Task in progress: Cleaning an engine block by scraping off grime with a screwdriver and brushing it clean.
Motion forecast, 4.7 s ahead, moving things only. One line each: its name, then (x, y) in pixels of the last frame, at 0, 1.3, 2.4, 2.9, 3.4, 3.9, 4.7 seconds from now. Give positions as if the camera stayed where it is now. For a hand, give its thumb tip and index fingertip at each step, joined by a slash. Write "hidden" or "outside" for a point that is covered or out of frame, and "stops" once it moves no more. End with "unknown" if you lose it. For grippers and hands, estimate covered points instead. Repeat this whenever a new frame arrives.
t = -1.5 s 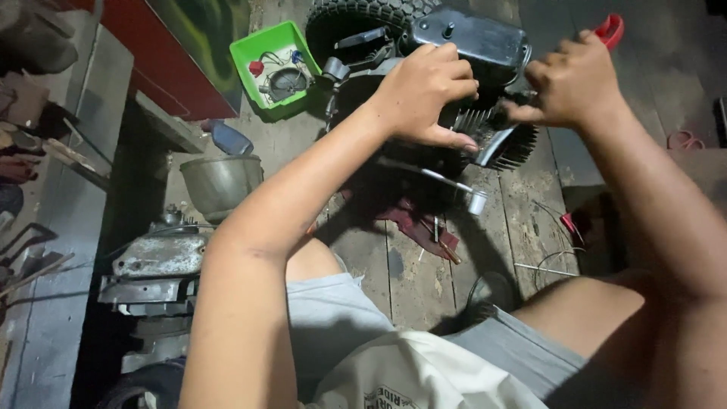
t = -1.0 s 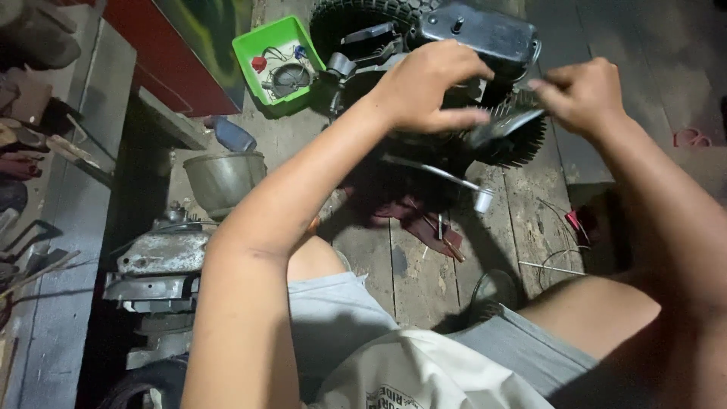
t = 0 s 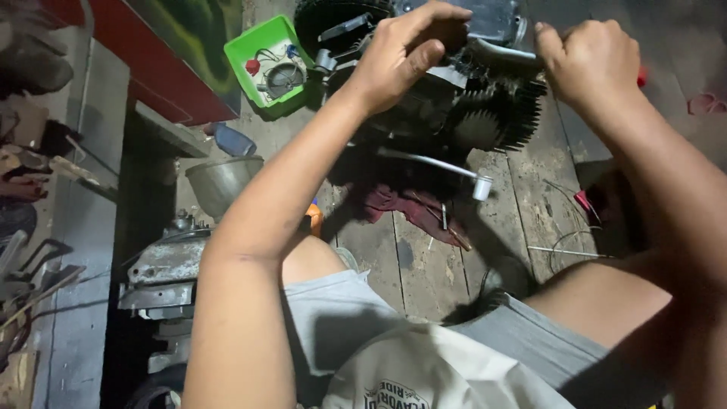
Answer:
wire brush with red handle: (529, 56) (488, 103) (488, 114) (481, 106) (483, 106) (489, 107) (465, 108)
left hand: (444, 52)/(466, 19) (440, 54)/(465, 15) (432, 52)/(458, 53) (430, 49)/(454, 58) (434, 50)/(456, 64) (442, 52)/(461, 61) (445, 56)/(460, 59)
right hand: (542, 30)/(568, 62) (487, 112)/(506, 117) (509, 149)/(514, 117) (502, 117)/(509, 119) (505, 120)/(511, 123) (511, 121)/(513, 116) (476, 123)/(501, 102)

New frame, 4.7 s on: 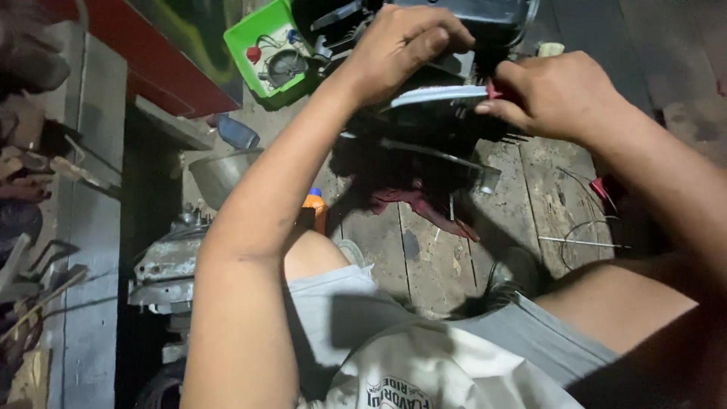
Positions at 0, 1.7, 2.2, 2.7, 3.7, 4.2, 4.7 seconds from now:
wire brush with red handle: (475, 92) (468, 87) (469, 89) (478, 88) (472, 84) (458, 84) (475, 83)
left hand: (446, 39)/(465, 40) outside (392, 18)/outside (390, 20)/(384, 10) (384, 25)/(377, 24) unknown
right hand: (486, 108)/(515, 83) (484, 92)/(512, 96) (483, 93)/(512, 94) (489, 93)/(517, 95) (489, 90)/(518, 87) (473, 88)/(506, 89) (498, 90)/(521, 84)

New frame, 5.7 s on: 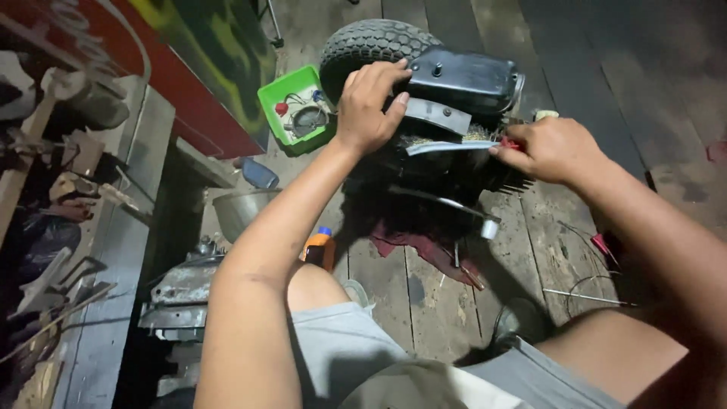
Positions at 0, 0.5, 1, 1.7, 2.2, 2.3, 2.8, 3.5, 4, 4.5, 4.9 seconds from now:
wire brush with red handle: (479, 144) (464, 149) (460, 146) (462, 144) (456, 140) (470, 139) (472, 139) (447, 137) (448, 140) (442, 140) (454, 137)
right hand: (495, 151)/(520, 148) (481, 157)/(507, 159) (475, 154)/(502, 152) (477, 150)/(504, 156) (472, 146)/(495, 154) (484, 142)/(505, 149) (490, 144)/(510, 147) (463, 142)/(490, 157) (466, 144)/(487, 155) (457, 144)/(477, 156) (468, 139)/(487, 152)

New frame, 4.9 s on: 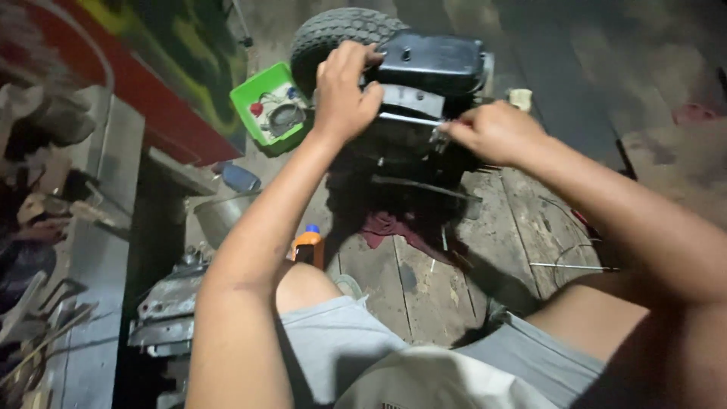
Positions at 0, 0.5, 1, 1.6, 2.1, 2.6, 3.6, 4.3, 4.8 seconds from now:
wire brush with red handle: (436, 123) (432, 121) (437, 122) (447, 118) (449, 120) (449, 119) (449, 121) (448, 120) (461, 118)
left hand: (374, 85)/(378, 52) (377, 83)/(381, 51) (379, 84)/(386, 56) (375, 86)/(383, 60) (376, 85)/(385, 61) (375, 87)/(383, 54) (379, 86)/(388, 63) (397, 87)/(392, 59) (401, 86)/(394, 61)
right hand: (450, 124)/(469, 136) (450, 123)/(467, 135) (453, 122)/(472, 135) (457, 121)/(485, 137) (463, 122)/(484, 131) (462, 122)/(485, 135) (465, 125)/(488, 140) (459, 123)/(481, 137) (472, 121)/(499, 138)

